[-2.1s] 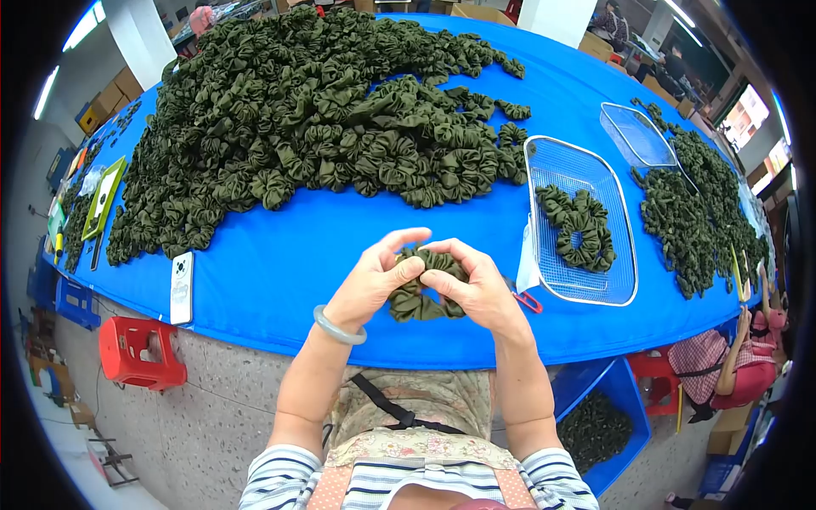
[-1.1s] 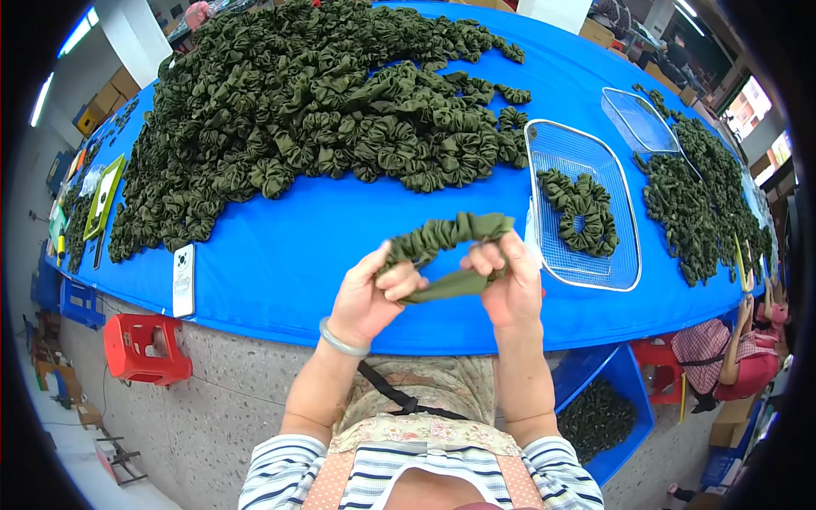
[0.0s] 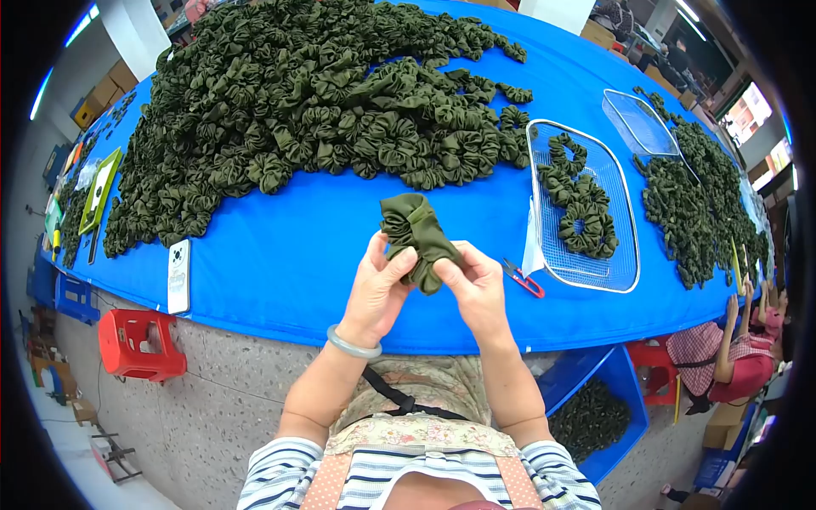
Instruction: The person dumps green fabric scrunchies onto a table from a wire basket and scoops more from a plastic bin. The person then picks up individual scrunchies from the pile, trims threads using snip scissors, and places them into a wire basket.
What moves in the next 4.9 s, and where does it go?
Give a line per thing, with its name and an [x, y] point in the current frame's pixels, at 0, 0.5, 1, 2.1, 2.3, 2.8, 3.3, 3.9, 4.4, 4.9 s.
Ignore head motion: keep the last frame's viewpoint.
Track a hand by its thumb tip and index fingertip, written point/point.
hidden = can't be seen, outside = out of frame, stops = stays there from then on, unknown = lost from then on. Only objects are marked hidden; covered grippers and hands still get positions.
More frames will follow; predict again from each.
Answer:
green fabric scrunchie: [418, 240] [416, 262] [438, 279] hidden hidden hidden hidden hidden hidden hidden
green fabric scrunchie: hidden hidden hidden [326, 134] [304, 152] [390, 209] [414, 249] [413, 286] [458, 267] hidden
left hand: [411, 249]/[408, 231] [366, 240]/[390, 247] [416, 277]/[419, 252] [299, 143]/[310, 142] [272, 166]/[290, 155] [350, 219]/[374, 199] [368, 248]/[393, 235] [372, 268]/[389, 244] [421, 226]/[428, 238] [438, 165]/[424, 163]
right hand: [434, 265]/[434, 251] [482, 252]/[455, 254] [462, 264]/[458, 263] [363, 335]/[356, 309] [353, 249]/[355, 225] [420, 228]/[406, 230] [456, 247]/[440, 235] [453, 269]/[452, 275] [502, 250]/[498, 253] [557, 241]/[563, 220]

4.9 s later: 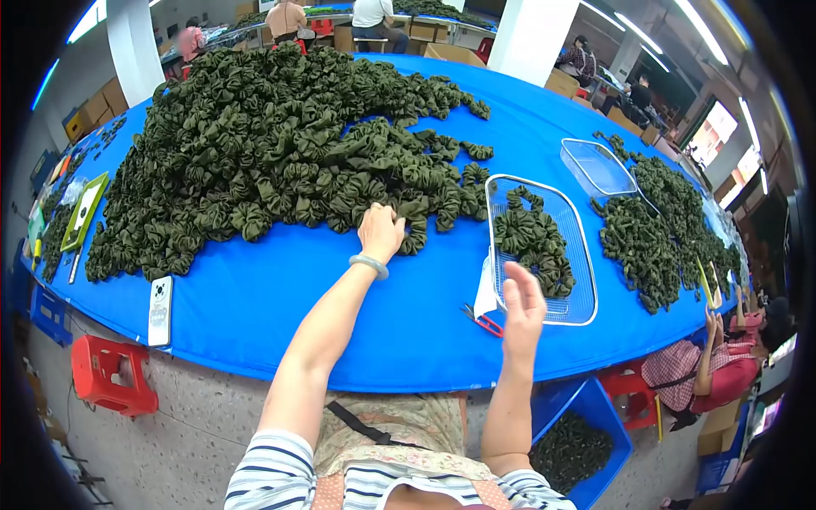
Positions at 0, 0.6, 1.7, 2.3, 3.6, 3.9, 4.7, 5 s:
green fabric scrunchie: [380, 210] [417, 290] [464, 277] hidden hidden hidden hidden hidden
green fabric scrunchie: hidden hidden hidden [398, 260] [382, 261] [416, 302] hidden hidden
green fabric scrunchie: hidden hidden hidden hidden hidden hidden [336, 196] [366, 226]
left hand: [404, 220]/[392, 219] [386, 291]/[392, 273] [415, 252]/[416, 248] [375, 272]/[386, 253] [360, 268]/[379, 260] [374, 293]/[398, 290] [357, 204]/[342, 193] [357, 239]/[366, 230]
right hand: [508, 281]/[513, 264] [425, 289]/[424, 281] [480, 267]/[485, 268] [444, 271]/[437, 256] [405, 282]/[404, 270] [463, 277]/[447, 271] [510, 295]/[527, 274] [447, 296]/[449, 279]

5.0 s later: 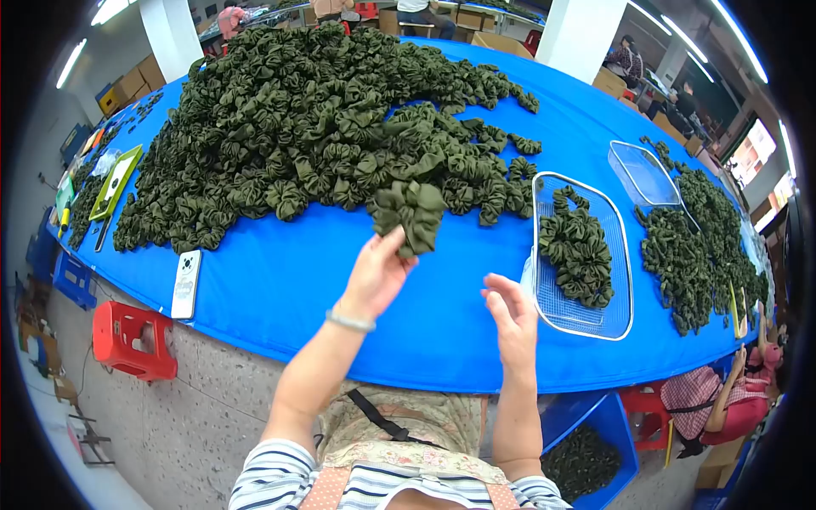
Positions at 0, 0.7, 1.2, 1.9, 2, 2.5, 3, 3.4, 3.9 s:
green fabric scrunchie: [407, 215] [430, 320] [619, 252] [621, 241] [621, 241] [621, 241] [622, 238] [628, 236] [543, 240]
green fabric scrunchie: hidden hidden [416, 205] [442, 298] [435, 305] [466, 318] [567, 315] stops
green fabric scrunchie: hidden hidden hidden hidden hidden hidden [415, 160] [426, 159] [461, 284]
left hand: [396, 228]/[407, 219] [420, 299]/[436, 298] [420, 217]/[416, 208] [390, 279]/[413, 275] [381, 274]/[400, 283] [426, 290]/[434, 278] [417, 177]/[406, 154] [411, 171]/[413, 173] [441, 275]/[444, 273]
right hand: [486, 298]/[489, 280] [461, 319]/[452, 308] [551, 305]/[554, 283] [483, 302]/[472, 286] [493, 304]/[477, 296] [497, 311]/[498, 312] [628, 243]/[647, 243] [633, 244]/[643, 234] [494, 291]/[503, 257]

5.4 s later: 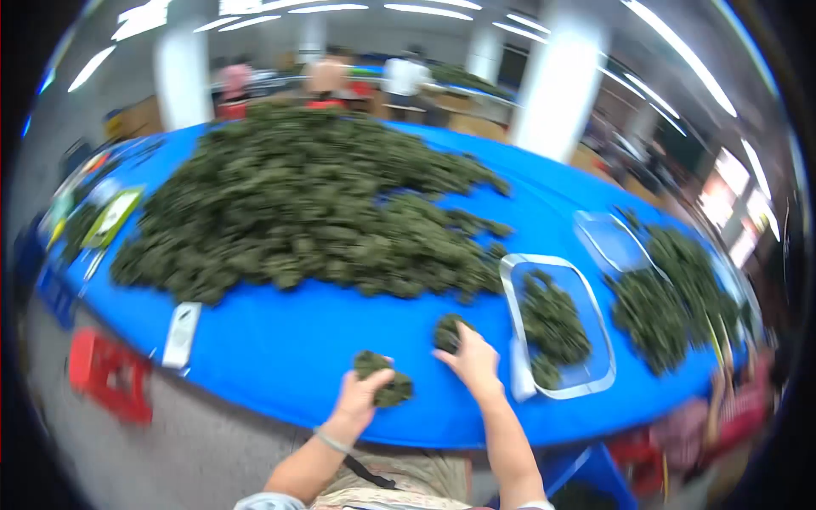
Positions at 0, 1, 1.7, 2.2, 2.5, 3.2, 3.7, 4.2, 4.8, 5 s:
green fabric scrunchie: [383, 379] [395, 372] [395, 377] [396, 377] [396, 378] [394, 378] [397, 384] [395, 383] [389, 376] [407, 380]
red thread snips: hidden [446, 379] [437, 373] [436, 373] [435, 372] [431, 373] [431, 372] [431, 371] [458, 381] [471, 389]
left hand: [389, 373]/[387, 362] [406, 365]/[401, 353] [404, 370]/[401, 359] [406, 372]/[403, 361] [407, 374]/[403, 361] [403, 373]/[400, 362] [410, 379]/[402, 368] [409, 377]/[401, 367] [395, 368]/[390, 356] [413, 377]/[411, 364]
right hand: [440, 354]/[462, 331] [423, 379]/[433, 361] [427, 381]/[436, 357] [429, 383]/[436, 361] [431, 383]/[437, 361] [424, 391]/[430, 366] [419, 388]/[426, 363] [420, 387]/[426, 363] [452, 386]/[467, 364] [436, 381]/[429, 374]

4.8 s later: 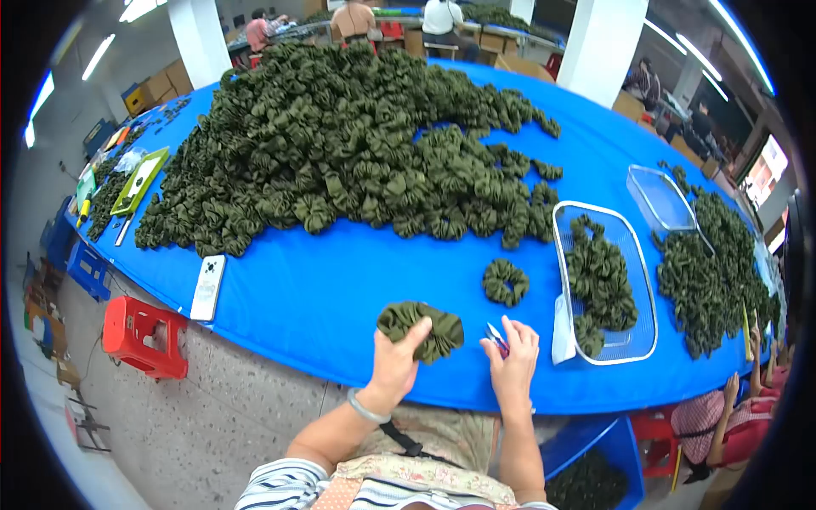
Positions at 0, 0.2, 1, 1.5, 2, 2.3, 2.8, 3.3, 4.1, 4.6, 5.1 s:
green fabric scrunchie: [505, 283] [505, 283] [505, 283] [510, 286] [501, 297] [486, 314] [462, 345] [619, 287] [621, 340] stops
green fabric scrunchie: [421, 330] [440, 336] [441, 365] [576, 304] hidden hidden hidden hidden hidden hidden hidden
green fabric scrunchie: hidden hidden hidden hidden hidden hidden hidden [434, 216] [476, 324] [475, 333] [473, 306]
left hand: [428, 321]/[423, 308] [446, 333]/[445, 318] [433, 348]/[448, 331] [500, 305]/[509, 281] [466, 288]/[486, 289] [439, 297]/[464, 296] [441, 303]/[455, 307] [457, 233]/[453, 215] [445, 312]/[467, 311] [429, 301]/[449, 327] [428, 306]/[453, 297]
right hand: [489, 342]/[508, 319] [472, 337]/[466, 329] [482, 355]/[467, 339] [590, 299]/[593, 304] [548, 319]/[544, 300] [517, 321]/[501, 313] [479, 342]/[471, 330] [618, 288]/[632, 287] [499, 313]/[486, 308] [521, 322]/[507, 320] [493, 321]/[488, 308]

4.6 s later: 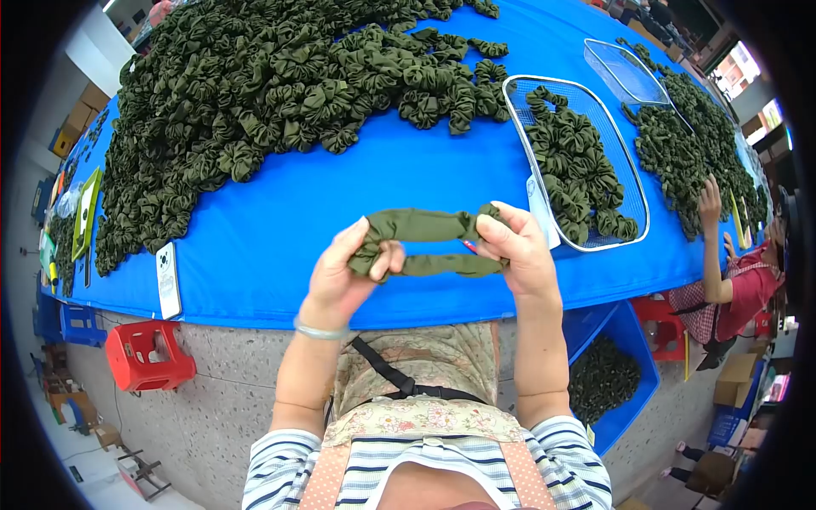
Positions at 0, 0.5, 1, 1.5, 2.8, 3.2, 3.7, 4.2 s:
green fabric scrunchie: [427, 242] [418, 208] [431, 230] hidden hidden hidden hidden hidden
green fabric scrunchie: hidden hidden hidden [307, 106] [404, 259] [494, 202] hidden hidden
green fabric scrunchie: hidden hidden hidden hidden hidden hidden [374, 138] [421, 233]
left hand: [359, 216]/[394, 241] [363, 222]/[392, 202] [380, 205]/[399, 206] [324, 114]/[317, 101] [368, 220]/[379, 217] [415, 185]/[414, 161] [348, 151]/[360, 144] [384, 231]/[404, 223]
right hand: [482, 217]/[466, 217] [447, 222]/[439, 207] [486, 204]/[473, 201] [602, 189]/[615, 174] [434, 245]/[422, 233] [512, 186]/[516, 182] [519, 205]/[518, 193] [428, 228]/[429, 208]

